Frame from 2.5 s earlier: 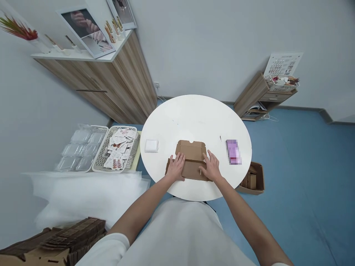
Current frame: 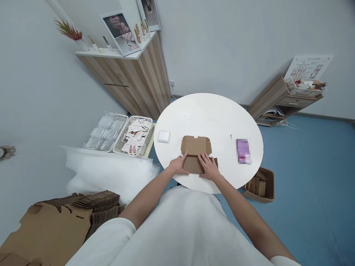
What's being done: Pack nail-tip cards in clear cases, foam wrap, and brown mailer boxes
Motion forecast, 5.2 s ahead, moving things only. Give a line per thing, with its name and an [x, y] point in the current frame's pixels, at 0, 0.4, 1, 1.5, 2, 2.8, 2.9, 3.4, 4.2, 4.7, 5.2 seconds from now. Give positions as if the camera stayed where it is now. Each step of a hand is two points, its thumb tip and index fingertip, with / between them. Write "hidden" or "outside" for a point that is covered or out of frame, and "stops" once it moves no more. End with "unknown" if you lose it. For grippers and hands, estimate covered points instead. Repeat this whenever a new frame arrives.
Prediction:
brown cardboard mailer box: [196, 156] [197, 156] [195, 155] [198, 154] [200, 153] [205, 147] stops
white foam-wrapped packet: [164, 137] [164, 137] [164, 137] [164, 137] [164, 137] [164, 137] [164, 137] [164, 137] [163, 136] [178, 142] [205, 153]
left hand: [189, 175]/[186, 153] [189, 174]/[187, 153] [190, 174]/[187, 154] [191, 173]/[188, 153] [188, 166]/[185, 157] [189, 163]/[190, 158] [186, 163]/[186, 159] [161, 149]/[159, 146] [161, 141]/[162, 138] [175, 146]/[174, 144] [197, 157]/[197, 155]
right hand: [200, 175]/[198, 156] [216, 167]/[221, 160] [207, 163]/[208, 163] [209, 165]/[210, 167] [210, 165]/[212, 162] [218, 163]/[219, 158] [219, 165]/[221, 159] [185, 155]/[186, 148] [169, 139]/[171, 138] [185, 145]/[188, 142] [209, 157]/[209, 155]

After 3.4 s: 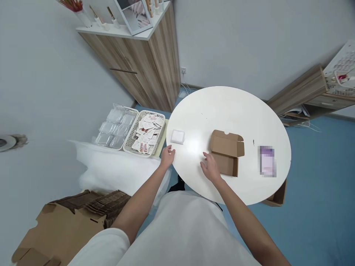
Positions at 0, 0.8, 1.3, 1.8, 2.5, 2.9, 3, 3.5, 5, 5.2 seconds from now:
brown cardboard mailer box: [226, 154] [226, 154] [226, 154] [226, 154] [226, 152] [226, 153] [227, 151] [227, 156] [222, 161] [223, 161]
white foam-wrapped packet: [177, 137] [178, 136] [197, 148] [228, 164] [232, 167] [233, 166] [233, 166] [233, 166] hidden hidden
left hand: [175, 150]/[172, 146] [175, 141]/[176, 137] [191, 150]/[190, 147] [215, 163]/[215, 161] [221, 163]/[215, 155] [213, 141]/[214, 146] [214, 141]/[215, 146] [208, 143]/[213, 149] [213, 164]/[205, 158] [212, 163]/[208, 155]
right hand: [203, 162]/[203, 153] [183, 140]/[185, 138] [203, 150]/[207, 147] [228, 165]/[229, 163] [234, 163]/[236, 156] [249, 148]/[236, 145] [251, 147]/[238, 143] [256, 153]/[240, 151] [237, 167]/[237, 163] [237, 171]/[236, 164]

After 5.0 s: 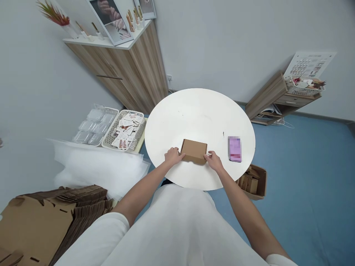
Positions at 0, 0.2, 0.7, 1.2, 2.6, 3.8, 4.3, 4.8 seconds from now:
brown cardboard mailer box: [194, 151] [194, 151] [194, 152] [195, 154] [194, 154] [189, 164] [189, 164] [194, 164]
left hand: [185, 154]/[179, 150] [184, 153]/[182, 147] [185, 155]/[184, 151] [188, 152]/[185, 153] [184, 152]/[183, 148] [180, 169]/[178, 160] [180, 163]/[178, 156] [185, 161]/[185, 154]
right hand: [206, 155]/[208, 153] [206, 159]/[207, 154] [203, 164]/[205, 154] [208, 154]/[207, 151] [207, 156]/[206, 152] [198, 173]/[204, 163] [200, 170]/[205, 165] [204, 172]/[206, 162]

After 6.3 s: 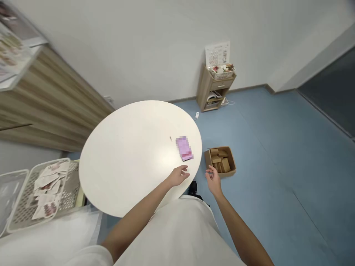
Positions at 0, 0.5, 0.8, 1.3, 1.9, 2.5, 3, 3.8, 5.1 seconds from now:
card of reddish nail tips: [49, 210] [49, 210] [49, 210] [49, 210] [49, 210] [54, 207] [52, 207] [49, 208] [119, 194]
left hand: [188, 175]/[187, 168] [128, 204]/[130, 196] [107, 222]/[107, 214] [63, 236]/[64, 229] [37, 221]/[41, 218] [47, 214]/[50, 211] [50, 214]/[49, 210] [46, 214]/[46, 210] [108, 195]/[112, 192]
right hand: [207, 174]/[209, 167] [142, 190]/[145, 186] [117, 199]/[120, 197] [88, 201]/[90, 199] [51, 202]/[45, 202] [59, 205]/[54, 204] [56, 206]/[51, 203] [54, 209]/[48, 205] [124, 197]/[127, 192]

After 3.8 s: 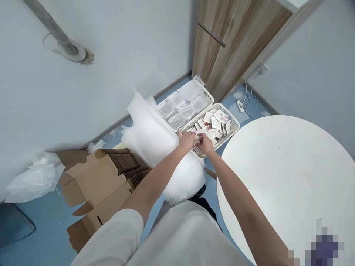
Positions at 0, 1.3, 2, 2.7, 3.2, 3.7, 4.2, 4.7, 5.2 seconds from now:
card of reddish nail tips: [197, 139] outside outside outside [278, 240] [242, 187] [230, 167] [231, 168] [233, 167]
left hand: [194, 141]/[195, 138] [303, 261]/[291, 246] outside/[302, 243] outside/[305, 252] [269, 244]/[280, 229] [234, 190]/[241, 176] [225, 171]/[229, 159] stops
right hand: [199, 144]/[198, 136] outside outside outside/[313, 261] [278, 253]/[287, 234] [243, 197]/[250, 183] [230, 176]/[236, 166] [228, 178]/[239, 170] [230, 177]/[240, 169]

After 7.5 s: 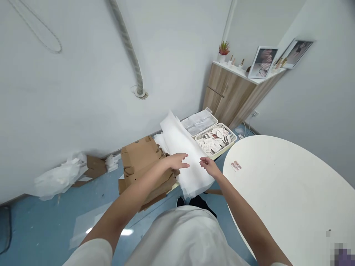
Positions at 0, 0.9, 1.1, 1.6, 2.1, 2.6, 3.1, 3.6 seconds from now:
clear plastic case: hidden [187, 123] [187, 124] [189, 122] [204, 141] [227, 179] [278, 224] [304, 239]
left hand: [190, 165]/[188, 155] [187, 127]/[184, 123] [187, 129]/[183, 123] [186, 125]/[187, 119] [200, 141]/[200, 137] [222, 179]/[222, 177] [268, 217]/[264, 209] [306, 234]/[299, 230]
right hand: [201, 162]/[200, 159] [188, 128]/[189, 125] [186, 128]/[188, 125] [190, 127]/[192, 123] [208, 148]/[214, 141] [238, 192]/[239, 187] [286, 235]/[284, 232] [318, 245]/[310, 232]

